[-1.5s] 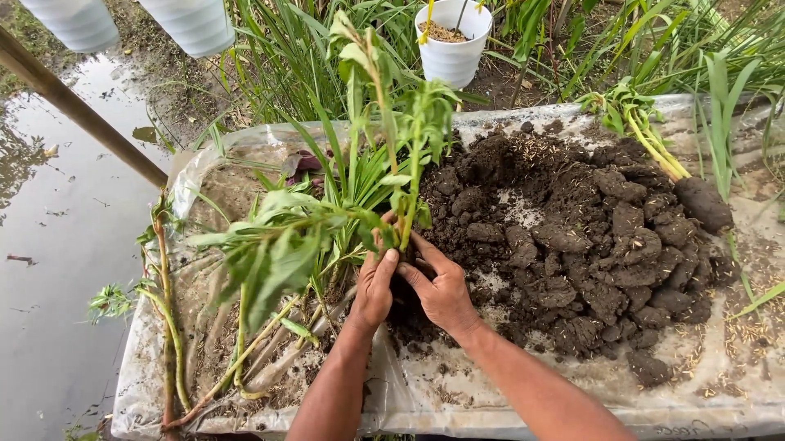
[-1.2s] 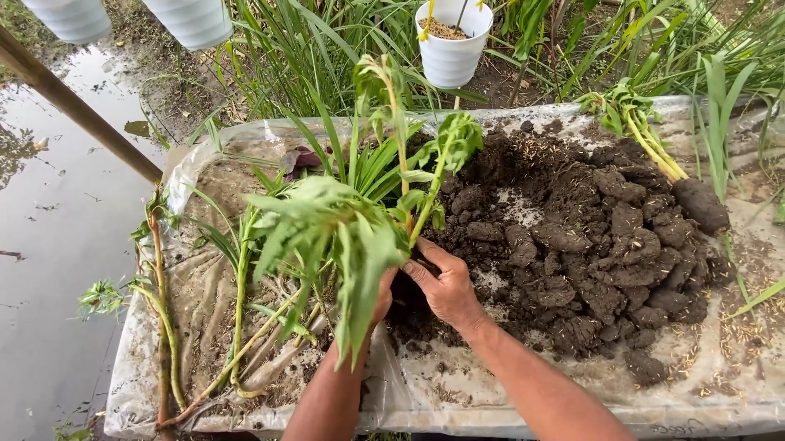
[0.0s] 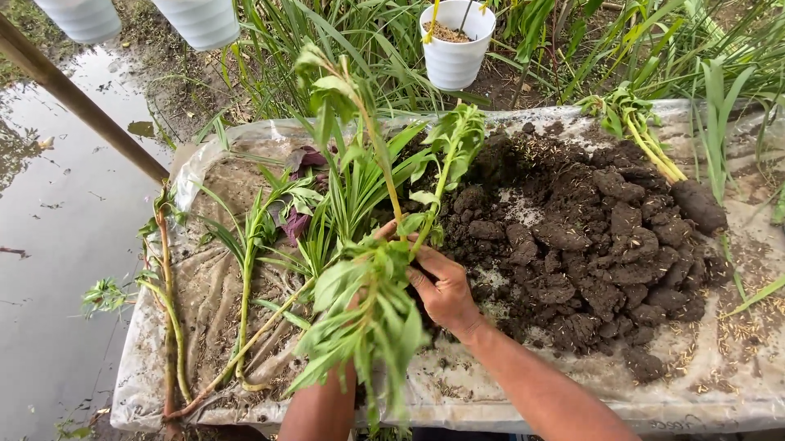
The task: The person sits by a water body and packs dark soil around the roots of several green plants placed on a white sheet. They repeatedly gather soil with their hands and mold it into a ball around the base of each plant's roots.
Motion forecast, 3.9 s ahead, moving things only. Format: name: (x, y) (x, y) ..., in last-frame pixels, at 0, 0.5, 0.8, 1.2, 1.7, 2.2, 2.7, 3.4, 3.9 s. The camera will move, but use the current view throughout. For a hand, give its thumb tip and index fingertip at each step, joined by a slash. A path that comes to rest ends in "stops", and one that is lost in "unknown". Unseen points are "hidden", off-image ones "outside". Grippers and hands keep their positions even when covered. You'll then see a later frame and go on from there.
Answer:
bunch of leafy green plants with soil root ball: (400, 249) (395, 246) (386, 256) (389, 252) (385, 250) (391, 246) (390, 242) (409, 228) (431, 231)
left hand: (381, 251)/(392, 230) (382, 239)/(399, 213) (380, 250)/(396, 223) (396, 254)/(399, 226) (389, 262)/(396, 227) (389, 251)/(401, 229) (424, 265)/(415, 240) (404, 256)/(405, 257) (393, 251)/(402, 269)
right hand: (401, 270)/(396, 248) (403, 268)/(394, 238) (394, 272)/(396, 244) (391, 285)/(395, 248) (397, 270)/(395, 244) (419, 258)/(410, 236) (417, 261)/(409, 249) (397, 259)/(392, 224) (418, 259)/(420, 237)

